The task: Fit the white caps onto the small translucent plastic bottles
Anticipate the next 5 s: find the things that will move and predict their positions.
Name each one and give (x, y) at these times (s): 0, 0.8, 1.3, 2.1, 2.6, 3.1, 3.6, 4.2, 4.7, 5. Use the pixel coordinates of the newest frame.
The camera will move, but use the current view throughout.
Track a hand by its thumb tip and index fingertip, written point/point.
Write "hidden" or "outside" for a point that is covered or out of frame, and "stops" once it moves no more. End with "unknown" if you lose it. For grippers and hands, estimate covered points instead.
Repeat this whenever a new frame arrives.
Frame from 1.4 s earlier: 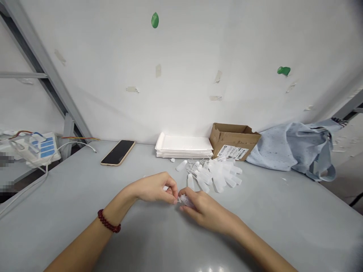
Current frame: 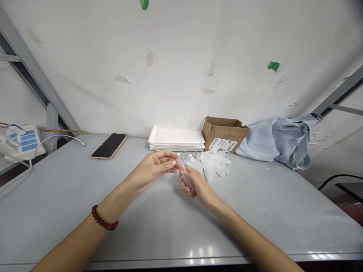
small translucent plastic bottle: (186, 180) (187, 183) (186, 180) (186, 177) (189, 181) (187, 180) (186, 177) (187, 179) (184, 172) (184, 172)
small white cap: (179, 165) (182, 171) (181, 169) (182, 169) (182, 175) (183, 174) (183, 174) (183, 174) hidden hidden
left hand: (178, 162)/(179, 159) (185, 166)/(186, 163) (187, 171)/(181, 179) (186, 173)/(182, 178) (185, 179)/(185, 175) (185, 174)/(184, 178) (185, 175)/(183, 180) (185, 177)/(184, 180) (179, 167)/(177, 172) (180, 168)/(178, 172)
right hand: (183, 171)/(182, 177) (181, 171)/(179, 181) (187, 167)/(180, 187) (181, 177)/(184, 184) (185, 175)/(188, 184) (186, 174)/(187, 181) (186, 176)/(187, 182) (186, 174)/(185, 183) (183, 173)/(179, 175) (182, 171)/(180, 176)

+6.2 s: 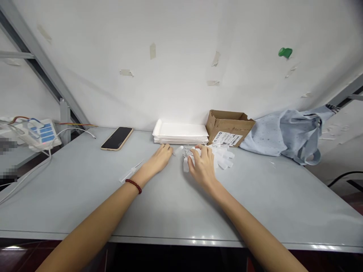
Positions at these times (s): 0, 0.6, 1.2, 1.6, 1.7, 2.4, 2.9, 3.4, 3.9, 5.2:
small translucent plastic bottle: (126, 175) hidden hidden (149, 170) (163, 165) (194, 160) (192, 161) (190, 164) (192, 165) (194, 164)
small white cap: hidden hidden hidden hidden hidden (179, 158) (183, 157) (184, 161) (186, 164) (187, 160)
left hand: (165, 154)/(173, 155) (159, 142)/(158, 143) (148, 132)/(147, 135) (157, 135)/(155, 140) (163, 139)/(160, 145) (182, 153)/(182, 162) (186, 157)/(185, 160) (189, 163)/(185, 166) (192, 168)/(186, 166) (189, 163)/(187, 158)
right hand: (191, 156)/(190, 151) (161, 174)/(157, 169) (118, 180)/(132, 169) (145, 177)/(149, 165) (161, 170)/(162, 163) (197, 159)/(189, 156) (193, 161)/(188, 161) (191, 164)/(185, 164) (191, 161)/(192, 172) (194, 157)/(192, 168)

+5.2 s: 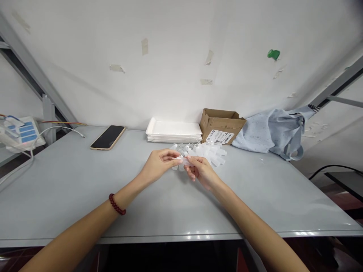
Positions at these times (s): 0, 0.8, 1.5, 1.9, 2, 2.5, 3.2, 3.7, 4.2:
left hand: (183, 161)/(181, 156) (182, 160)/(176, 160) (177, 153)/(174, 148) (181, 156)/(176, 166) (181, 156)/(176, 168) (182, 162)/(176, 172) (180, 162)/(176, 172) (181, 161)/(175, 171) (174, 152)/(175, 148)
right hand: (187, 155)/(185, 166) (183, 160)/(183, 168) (188, 155)/(185, 156) (185, 159)/(182, 159) (185, 160)/(182, 161) (186, 156)/(189, 169) (183, 162)/(186, 172) (179, 168)/(179, 159) (188, 156)/(185, 159)

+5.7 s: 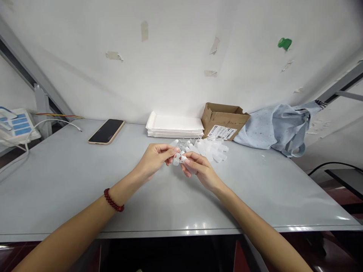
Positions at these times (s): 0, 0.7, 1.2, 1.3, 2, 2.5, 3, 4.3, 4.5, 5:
small translucent plastic bottle: (188, 162) (188, 161) (188, 163) (187, 163) (188, 162) (188, 163) (184, 164) (163, 180) stops
small white cap: (183, 159) (183, 158) (183, 160) (183, 161) (184, 159) (184, 161) (176, 158) (159, 172) stops
small translucent bottle with white cap: hidden hidden hidden hidden hidden hidden hidden (187, 152) (182, 154) (189, 159)
left hand: (181, 149)/(179, 157) (180, 149)/(178, 157) (182, 153)/(179, 160) (182, 153)/(179, 160) (181, 152)/(178, 158) (181, 157)/(179, 162) (172, 152)/(169, 159) (170, 142)/(169, 147) (175, 147)/(172, 152) (176, 145)/(174, 151)
right hand: (185, 159)/(183, 160) (184, 159)/(182, 161) (184, 160)/(183, 164) (184, 160)/(182, 164) (185, 159)/(182, 161) (184, 161)/(181, 162) (188, 156)/(185, 157) (188, 156)/(188, 151) (186, 158)/(185, 153) (183, 160)/(181, 155)

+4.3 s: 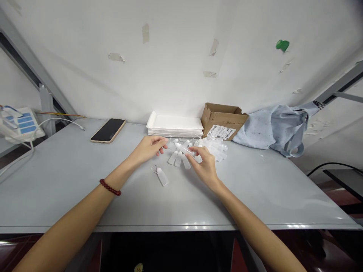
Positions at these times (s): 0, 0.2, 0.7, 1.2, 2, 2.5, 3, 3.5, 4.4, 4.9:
small translucent bottle with white cap: (186, 151) (182, 152) (188, 158) (188, 157) (188, 157) (189, 157) (188, 159) stops
left hand: (170, 140)/(169, 146) (174, 145)/(172, 150) (175, 144)/(174, 149) (176, 147)/(172, 154) (175, 148)/(172, 155) (176, 149)/(173, 154) (175, 151)/(174, 157) (176, 153)/(174, 158) (176, 149)/(172, 158) (177, 152)/(172, 161)
right hand: (187, 154)/(187, 149) (185, 156)/(185, 152) (183, 158)/(180, 154) (183, 159)/(181, 154) (183, 159)/(182, 154) (183, 160)/(182, 155) stops

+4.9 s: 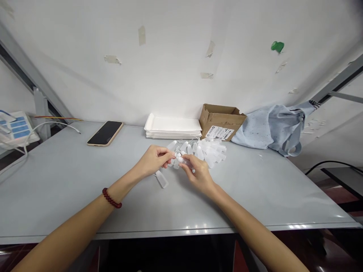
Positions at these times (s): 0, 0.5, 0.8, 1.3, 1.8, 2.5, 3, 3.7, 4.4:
small translucent bottle with white cap: (185, 162) (183, 163) (170, 168) (168, 178) (165, 178) stops
small translucent bottle with white cap: hidden hidden hidden hidden hidden (180, 162) (176, 176) stops
left hand: (176, 154)/(171, 164) (176, 155)/(171, 163) (168, 157)/(161, 164) (162, 168)/(156, 173) (165, 160)/(160, 165) (169, 163)/(163, 168) (170, 157)/(175, 157) (170, 147)/(172, 148) (167, 139)/(167, 146)
right hand: (182, 164)/(180, 160) (180, 166)/(179, 162) (173, 172)/(174, 153) (173, 170)/(169, 159) (176, 165)/(171, 160) (182, 161)/(180, 156) (192, 149)/(192, 149) (189, 154)/(192, 155) (186, 157)/(189, 157)

